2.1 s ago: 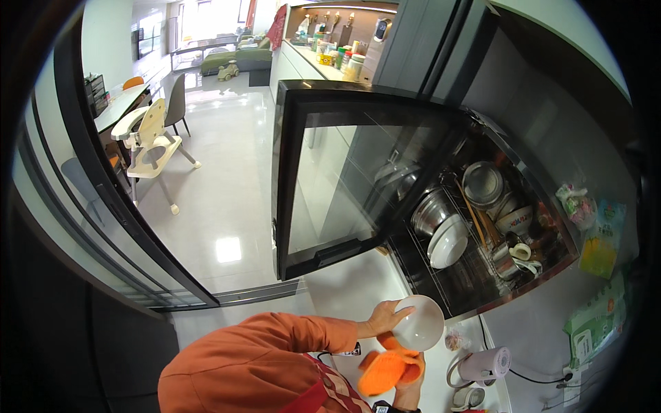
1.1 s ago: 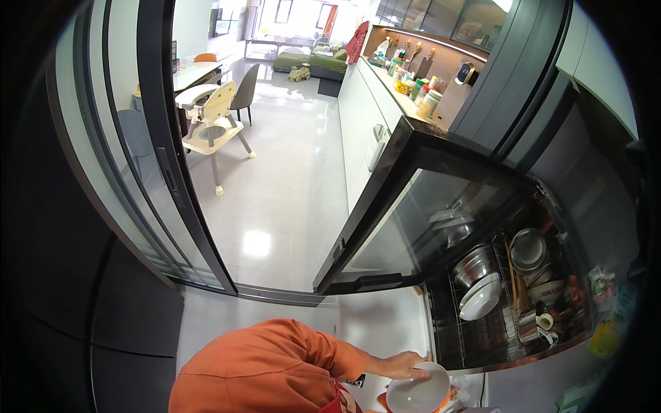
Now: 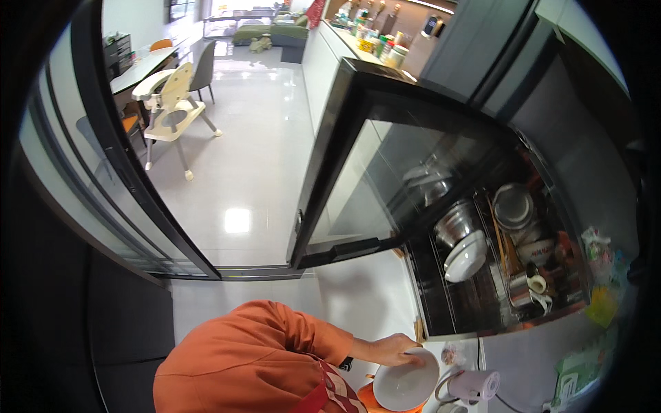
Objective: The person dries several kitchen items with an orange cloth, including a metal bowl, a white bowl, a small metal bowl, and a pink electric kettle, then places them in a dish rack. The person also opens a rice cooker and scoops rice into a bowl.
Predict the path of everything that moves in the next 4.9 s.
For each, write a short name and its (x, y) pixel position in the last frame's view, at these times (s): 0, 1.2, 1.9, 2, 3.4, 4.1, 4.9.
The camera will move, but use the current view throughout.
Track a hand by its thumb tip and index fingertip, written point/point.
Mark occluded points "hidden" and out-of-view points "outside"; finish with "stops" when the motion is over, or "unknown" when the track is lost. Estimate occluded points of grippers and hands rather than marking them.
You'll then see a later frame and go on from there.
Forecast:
white bowl: (406, 380) (415, 340) (425, 337) (425, 334) (548, 240) (548, 257) hidden
orange cloth: (370, 398) (391, 385) (412, 402) stops
left hand: (421, 362)/(422, 355) (420, 321)/(423, 313) (420, 300)/(427, 318) (419, 296)/(427, 314) (383, 277)/(385, 292) (385, 278)/(385, 292) (383, 289)/(380, 302)
right hand: (401, 378)/(435, 360) (381, 368)/(391, 357) (431, 368)/(447, 338) (431, 363)/(447, 334) (537, 259)/(557, 236) (532, 261)/(552, 259) (536, 263)/(548, 269)

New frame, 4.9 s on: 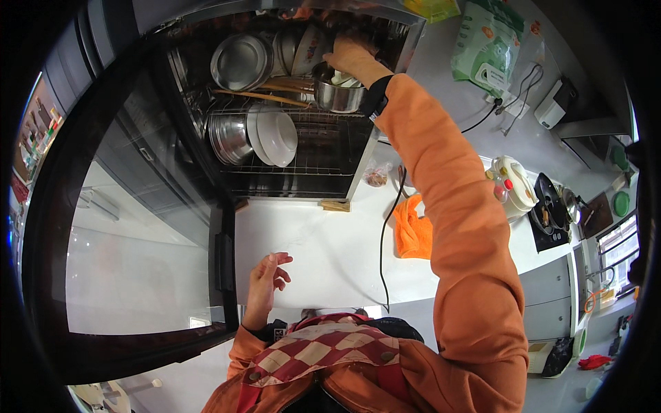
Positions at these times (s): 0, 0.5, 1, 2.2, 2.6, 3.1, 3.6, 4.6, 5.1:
orange cloth: (413, 229) (413, 229) (413, 229) (420, 231) (406, 233) (516, 266) (545, 273) (567, 269) (566, 272)
stainless steel bowl: (492, 254) (492, 254) (492, 254) (486, 276) (501, 308) (531, 335) (547, 328) (592, 283) (588, 284)
left hand: (271, 255)/(286, 256) (269, 259)/(283, 260) (286, 257)/(294, 259) (413, 248)/(410, 220) (404, 231)/(399, 224) (518, 255)/(513, 254) (547, 266)/(542, 266) (567, 264)/(563, 264) (566, 269)/(562, 269)
right hand: (323, 56)/(341, 45) (327, 53)/(346, 41) (317, 258)/(324, 253) (489, 296)/(485, 295) (501, 329)/(497, 328) (525, 352)/(520, 351) (543, 343)/(540, 343) (595, 287)/(598, 281) (589, 288)/(592, 282)

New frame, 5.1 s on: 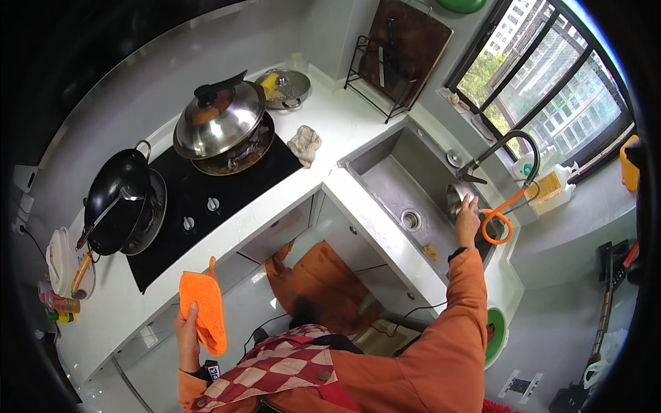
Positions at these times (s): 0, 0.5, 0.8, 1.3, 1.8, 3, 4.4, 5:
orange cloth: (203, 308) (188, 326) (158, 371) outside (115, 399) outside hidden hidden
stainless steel bowl: (460, 201) (282, 215) (150, 325) (132, 408) (105, 405) outside hidden hidden
left hand: (193, 305)/(196, 300) (178, 326)/(180, 319) (141, 365)/(143, 355) outside outside/(116, 408) unknown
right hand: (467, 211)/(470, 193) (320, 223)/(313, 211) (162, 312)/(152, 301) (111, 394)/(106, 384) (109, 393)/(107, 392) outside/(98, 412) unknown

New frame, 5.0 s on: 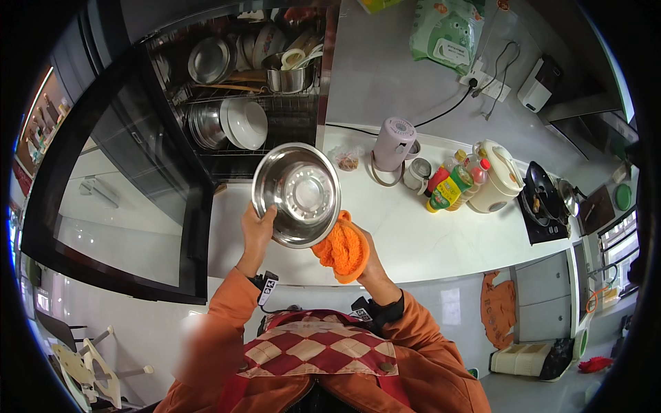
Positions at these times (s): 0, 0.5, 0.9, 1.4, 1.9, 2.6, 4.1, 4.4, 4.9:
orange cloth: (343, 249) (345, 190) (335, 192) (323, 232) (384, 217) (320, 268) (340, 218) (324, 259) (333, 262)
stainless steel bowl: (296, 195) (312, 220) (317, 239) (288, 240) (293, 225) (315, 245) (299, 244) (289, 233) (284, 213)
left hand: (273, 205)/(270, 200) (300, 242)/(300, 233) (309, 250)/(324, 246) (279, 218)/(282, 218) (265, 214)/(258, 213) (293, 223)/(290, 214) (311, 262)/(317, 250) (283, 225)/(282, 227) (263, 215)/(253, 220)
right hand: (334, 236)/(328, 227) (338, 180)/(345, 165) (311, 195)/(302, 185) (312, 219)/(300, 212) (381, 213)/(373, 205) (314, 275)/(298, 262) (326, 194)/(319, 196) (315, 230)/(294, 224) (327, 261)/(312, 239)

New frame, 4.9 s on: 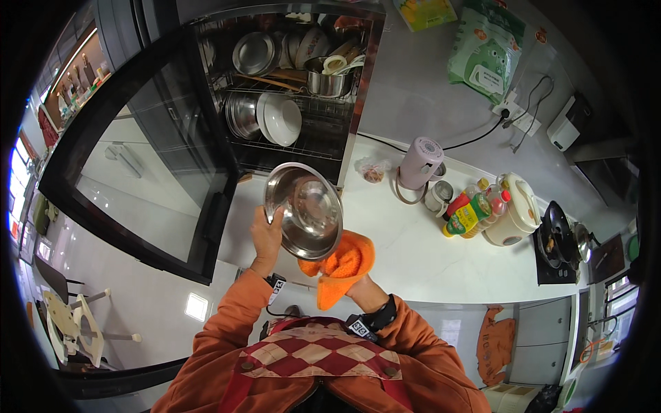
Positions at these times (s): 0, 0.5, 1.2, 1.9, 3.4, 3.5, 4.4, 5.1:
orange cloth: (343, 266) (335, 236) (343, 237) (363, 228) (347, 229) (343, 230) (326, 293) (344, 223)
stainless steel bowl: (304, 212) (316, 237) (327, 238) (300, 224) (298, 223) (293, 224) (303, 230) (335, 261)
left hand: (283, 210)/(273, 212) (300, 223)/(299, 217) (307, 218)/(306, 215) (265, 208)/(268, 213) (296, 237)/(306, 239) (297, 240)/(308, 242) (290, 218)/(282, 228) (328, 249)/(325, 247)
right hand: (337, 264)/(327, 241) (338, 229)/(349, 212) (328, 232)/(329, 220) (363, 234)/(364, 214) (361, 208)/(350, 198) (356, 206)/(344, 200) (328, 238)/(308, 247) (339, 208)/(319, 217)

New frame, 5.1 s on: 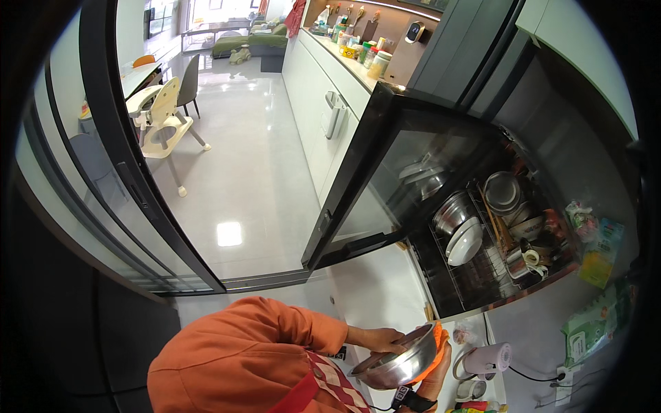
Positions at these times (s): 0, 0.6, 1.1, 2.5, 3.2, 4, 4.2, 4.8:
orange cloth: (438, 349) (446, 351) (438, 312) (425, 377) (356, 351) (359, 322) (357, 322) (341, 315)
stainless steel bowl: (398, 359) (402, 342) (408, 357) (403, 307) (400, 320) (472, 282) (471, 279) (472, 257)
left hand: (408, 350)/(400, 345) (400, 334)/(391, 324) (425, 340)/(418, 331) (396, 300)/(395, 300) (394, 303)/(395, 301) (379, 300)/(374, 310) (374, 301)/(368, 311) (354, 299)/(348, 306)
right hand: (447, 339)/(430, 330) (449, 350)/(452, 337) (443, 328)/(429, 322) (447, 369)/(441, 364) (421, 355)/(433, 344) (478, 292)/(492, 296) (481, 288)/(492, 292) (469, 247)/(476, 253)

